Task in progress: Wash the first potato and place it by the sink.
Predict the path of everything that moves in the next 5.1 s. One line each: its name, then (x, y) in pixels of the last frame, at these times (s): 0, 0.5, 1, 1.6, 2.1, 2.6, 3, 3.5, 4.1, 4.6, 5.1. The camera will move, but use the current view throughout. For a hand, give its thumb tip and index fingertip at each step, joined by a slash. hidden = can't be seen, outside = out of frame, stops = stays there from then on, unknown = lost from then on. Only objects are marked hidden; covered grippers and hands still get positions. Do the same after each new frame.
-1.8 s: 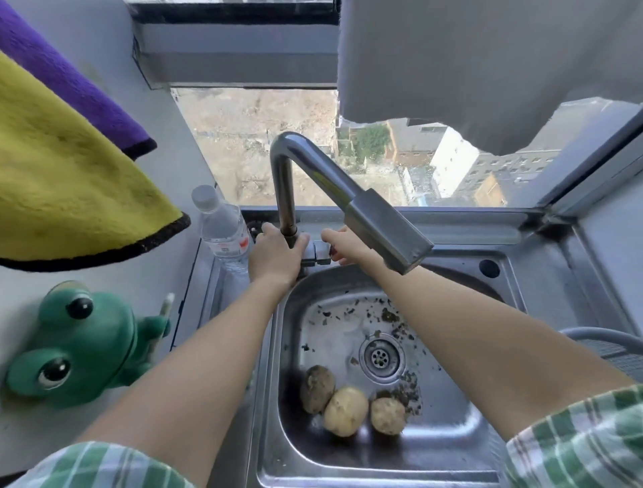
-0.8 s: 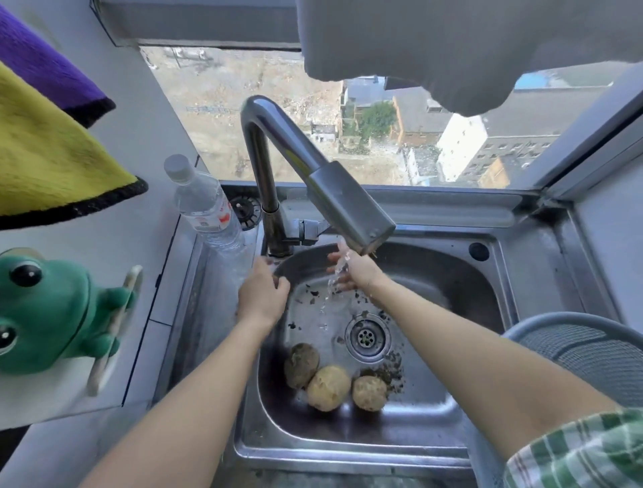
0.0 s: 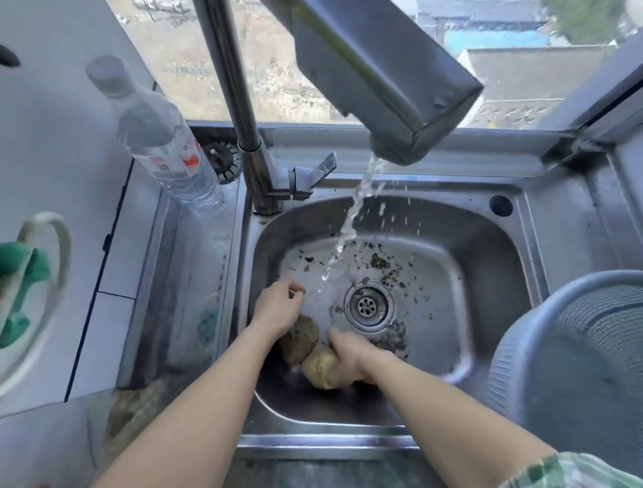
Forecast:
large yellow potato: (325, 367) (319, 289) (317, 286) (321, 291) (321, 291) (332, 294) (334, 283) (325, 276) (337, 276) (332, 285) (334, 283)
left hand: (300, 294)/(306, 293) (310, 260)/(307, 267) (297, 269)/(312, 273) (291, 262)/(316, 281) (291, 264)/(316, 281) (310, 252)/(339, 289) (312, 236)/(341, 281) (296, 237)/(330, 271) (301, 243)/(327, 261) (293, 256)/(325, 275) (308, 241)/(328, 258)
right hand: (326, 383)/(333, 341) (307, 265)/(313, 273) (318, 250)/(310, 258) (308, 252)/(316, 259) (306, 262)/(322, 252) (334, 241)/(329, 241) (335, 220)/(329, 230) (323, 230)/(321, 228) (344, 227)/(339, 220) (347, 221)/(330, 233) (321, 235)/(329, 224)

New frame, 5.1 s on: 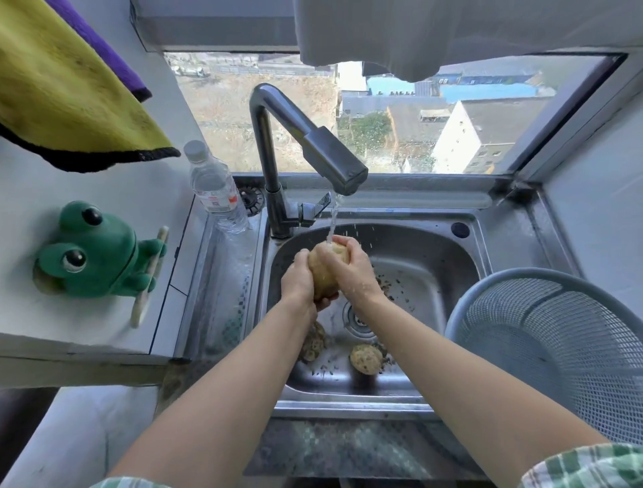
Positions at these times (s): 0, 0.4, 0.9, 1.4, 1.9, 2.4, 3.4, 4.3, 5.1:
large yellow potato: (325, 269) (331, 280) (321, 301) (316, 315) (320, 312) (318, 310) (323, 299) (330, 300) (322, 303)
left hand: (311, 251)/(326, 265) (325, 257)/(333, 270) (300, 290)/(316, 300) (313, 286)/(326, 304) (313, 295)/(327, 314) (306, 290)/(323, 315) (322, 275)/(323, 275) (319, 280)/(323, 298) (320, 278)/(320, 289)
right hand: (319, 244)/(325, 238) (330, 249)/(331, 257) (328, 272)/(322, 280) (309, 286)/(307, 291) (324, 288)/(318, 290) (315, 288)/(315, 287) (335, 283)/(321, 307) (331, 280)/(329, 284) (330, 273)/(322, 297)

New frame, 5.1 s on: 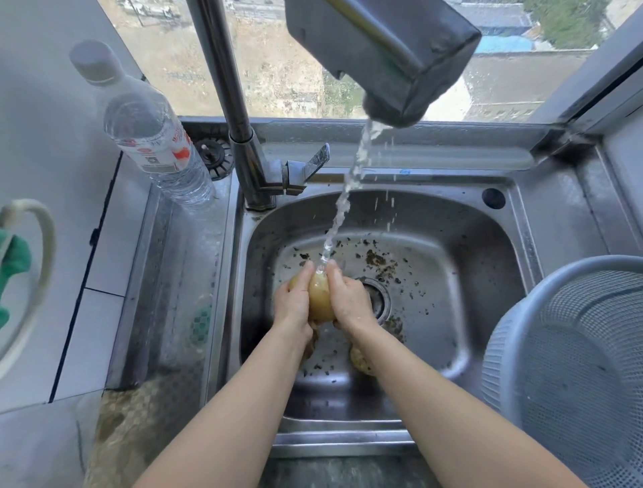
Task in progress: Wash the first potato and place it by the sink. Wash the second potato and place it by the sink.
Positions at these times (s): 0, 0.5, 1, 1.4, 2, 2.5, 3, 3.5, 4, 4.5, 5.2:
large yellow potato: (316, 296) (312, 291) (315, 292) (313, 286) (314, 290) (319, 286) (318, 287) (279, 272) (196, 285) (193, 293) (193, 293)
muddy brown potato: (308, 342) (308, 342) (308, 342) (308, 342) (308, 342) (308, 342) (308, 342) (308, 342) (308, 342) (308, 342) (311, 322)
left hand: (313, 263)/(313, 276) (301, 269)/(322, 303) (294, 268)/(324, 295) (290, 267)/(320, 293) (287, 273)/(313, 296) (296, 271)/(319, 305) (325, 261)/(334, 283) (304, 280)/(264, 247) (223, 288)/(168, 268) (300, 294)/(304, 289) (325, 315)/(299, 301)
right hand: (327, 258)/(316, 287) (300, 269)/(300, 263) (299, 267)/(304, 262) (298, 273)/(306, 256) (321, 270)/(313, 275) (324, 258)/(323, 260) (329, 253)/(318, 260) (306, 280)/(295, 281) (282, 285)/(266, 286) (320, 300)/(313, 303) (342, 309)/(339, 304)

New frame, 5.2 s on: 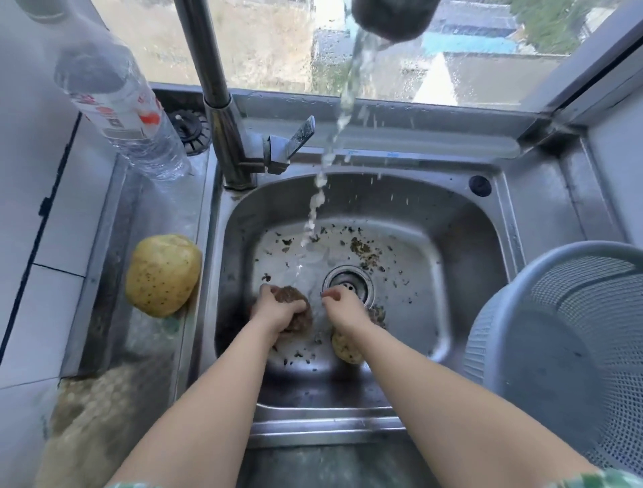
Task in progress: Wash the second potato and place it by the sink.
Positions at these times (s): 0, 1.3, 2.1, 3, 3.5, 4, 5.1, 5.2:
muddy brown potato: (292, 309) (302, 277) stops
left hand: (307, 302)/(281, 288) (276, 252)/(298, 257) (274, 257)/(294, 257) (279, 255)/(297, 252) (276, 254)/(295, 248) stops
right hand: (325, 296)/(322, 292) (289, 260)/(300, 260) (279, 276)/(293, 258) (280, 259)/(296, 254) (285, 261)/(295, 250) (287, 269)/(291, 255) (287, 258)/(293, 253) (290, 254)/(292, 251)

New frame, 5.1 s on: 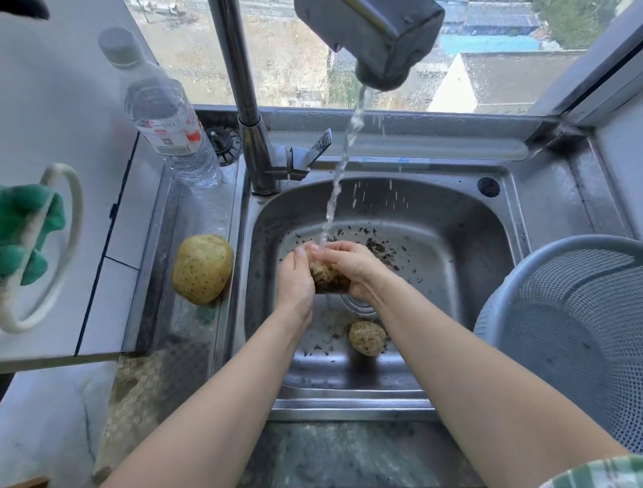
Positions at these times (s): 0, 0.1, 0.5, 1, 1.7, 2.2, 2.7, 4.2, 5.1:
muddy brown potato: (327, 271) (324, 269) (322, 270) (312, 267) (324, 258) (326, 262) (328, 256) (317, 257) (312, 258)
left hand: (300, 247)/(319, 245) (296, 248)/(315, 244) (310, 243)/(312, 261) (279, 242)/(295, 249) (335, 244)/(327, 236) (310, 233)/(323, 244) (329, 251)/(323, 244) (294, 232)/(308, 243) (285, 232)/(311, 245)
right hand: (307, 255)/(312, 251) (310, 252)/(312, 249) (322, 244)/(310, 248) (308, 264)/(302, 248) (332, 234)/(319, 249) (335, 236)/(322, 252) (340, 233)/(328, 246) (310, 247)/(295, 250) (303, 260)/(298, 251)

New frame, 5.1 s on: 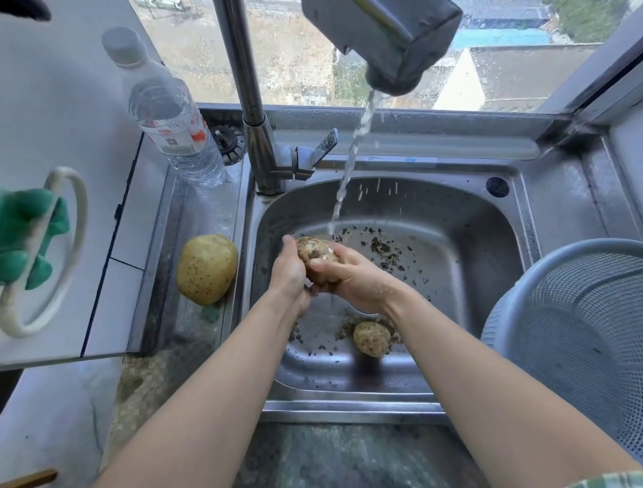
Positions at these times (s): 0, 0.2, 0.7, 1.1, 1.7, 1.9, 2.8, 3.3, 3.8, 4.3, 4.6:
muddy brown potato: (316, 259) (322, 255) (318, 252) (316, 254) (322, 257) (331, 255) (331, 260) (328, 257) (321, 254) stops
left hand: (290, 233)/(316, 245) (296, 231)/(320, 242) (290, 231)/(308, 243) (283, 231)/(317, 244) (305, 233)/(314, 237) (316, 236)/(328, 238) (314, 235)/(326, 233) (304, 221)/(324, 223) (301, 219)/(316, 230) (299, 223)/(318, 225) (296, 225)/(316, 225)
right hand: (308, 261)/(302, 252) (310, 240)/(311, 243) (301, 246)/(309, 240) (310, 260)/(305, 245) (338, 232)/(320, 237) (347, 231)/(327, 235) (344, 239)/(328, 248) (314, 245)/(314, 250) (323, 243)/(306, 246) (318, 243)/(312, 236) (317, 247)/(311, 237)

